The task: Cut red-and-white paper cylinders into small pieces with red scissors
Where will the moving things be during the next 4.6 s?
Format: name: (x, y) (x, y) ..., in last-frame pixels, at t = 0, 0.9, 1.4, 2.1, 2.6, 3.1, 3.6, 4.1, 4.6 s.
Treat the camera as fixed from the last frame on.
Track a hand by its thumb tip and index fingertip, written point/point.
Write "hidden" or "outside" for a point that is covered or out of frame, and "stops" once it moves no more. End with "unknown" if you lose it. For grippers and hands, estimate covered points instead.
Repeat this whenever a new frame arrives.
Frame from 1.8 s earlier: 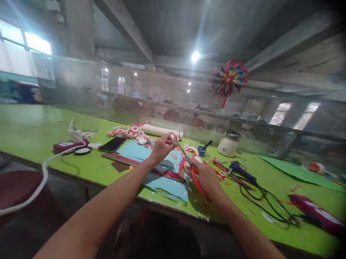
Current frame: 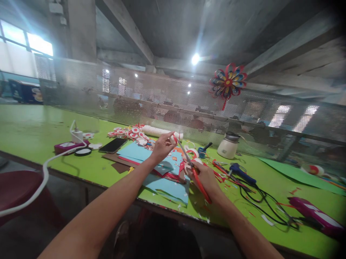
small round red-and-white paper piece: (173, 140) (175, 138) (173, 138) (162, 142) (163, 144) stops
left hand: (176, 144)/(175, 132) (176, 141)/(175, 133) (173, 138)/(174, 132) (161, 131)/(167, 142) (163, 135)/(169, 145) stops
right hand: (189, 169)/(187, 165) (190, 168)/(188, 164) (189, 168)/(187, 166) (195, 171)/(192, 189) (197, 170)/(184, 177) (196, 168)/(182, 176) (194, 167)/(184, 182) (194, 168)/(182, 177) unknown

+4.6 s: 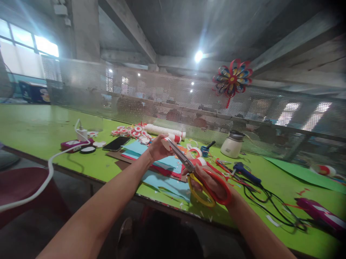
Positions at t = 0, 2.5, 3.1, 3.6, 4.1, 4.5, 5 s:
red and yellow handled scissors: hidden (198, 169) (198, 166) (199, 165) (203, 163) (211, 161) (204, 164)
small round red-and-white paper piece: (166, 144) (167, 139) (174, 139) (175, 136) (177, 137) (192, 161) (180, 139)
left hand: (167, 135)/(172, 143) (165, 131)/(172, 135) (167, 137)/(177, 135) (172, 138)/(177, 132) (175, 140)/(180, 134) (191, 166)/(199, 156) (183, 147)/(183, 134)

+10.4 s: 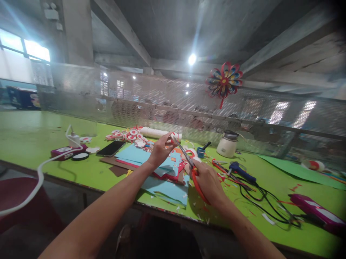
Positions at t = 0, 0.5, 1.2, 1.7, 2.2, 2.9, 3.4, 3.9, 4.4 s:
right hand: (193, 170)/(189, 163) (195, 170)/(189, 162) (193, 170)/(189, 165) (189, 168)/(186, 164) (192, 169)/(189, 166) (190, 170)/(187, 167) (184, 172)/(181, 169) (183, 173)/(180, 171) (187, 169)/(187, 179)

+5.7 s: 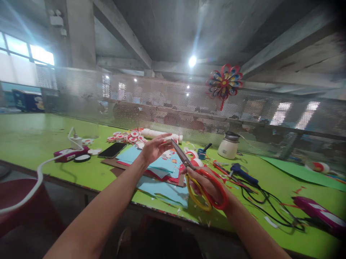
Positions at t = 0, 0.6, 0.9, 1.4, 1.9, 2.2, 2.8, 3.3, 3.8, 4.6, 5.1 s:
red and yellow handled scissors: (194, 172) (194, 172) (194, 172) (191, 173) (195, 170) (193, 171) (193, 171) (193, 170) (193, 169) (198, 166) (198, 167)
left hand: (164, 140)/(172, 134) (164, 140)/(171, 135) (165, 139)/(171, 136) (161, 137)/(169, 137) (161, 137)/(169, 139) (160, 137)/(168, 139) (162, 138)/(170, 139) (162, 137)/(168, 138) (165, 140)/(171, 138) (169, 143)/(171, 137) (171, 143)/(173, 134)
right hand: (189, 169)/(183, 175) (189, 168)/(184, 176) (187, 169)/(188, 182) (187, 173)/(191, 189) (188, 168)/(194, 182) (185, 172)/(190, 182) (186, 170)/(191, 181) (186, 171)/(184, 168) (187, 170)/(186, 166) (191, 165)/(189, 164) (191, 166)/(189, 163)

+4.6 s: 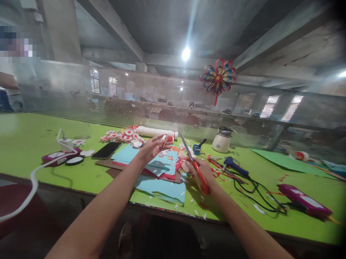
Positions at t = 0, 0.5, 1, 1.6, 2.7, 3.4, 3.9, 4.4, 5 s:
red and yellow handled scissors: (194, 163) (194, 163) (192, 164) (189, 163) (196, 162) (196, 160) (191, 163) (194, 164) (186, 169)
small round red-and-white paper piece: (164, 140) (169, 139) (167, 141) (165, 140) (174, 149) (186, 159) (183, 162) (171, 144) (165, 142)
left hand: (165, 142)/(167, 136) (167, 142)/(169, 132) (172, 147)/(169, 136) (171, 145)/(168, 133) (178, 158)/(179, 142) (186, 168)/(192, 155) (182, 159)/(189, 155) (169, 147)/(174, 138) (163, 144)/(168, 134)
right hand: (187, 162)/(185, 161) (187, 163)/(185, 161) (185, 163)/(184, 163) (184, 164)/(183, 162) (188, 160)/(186, 161) (192, 163)/(191, 154) (189, 165)/(186, 156) (186, 162)/(186, 156) (178, 171)/(179, 168)

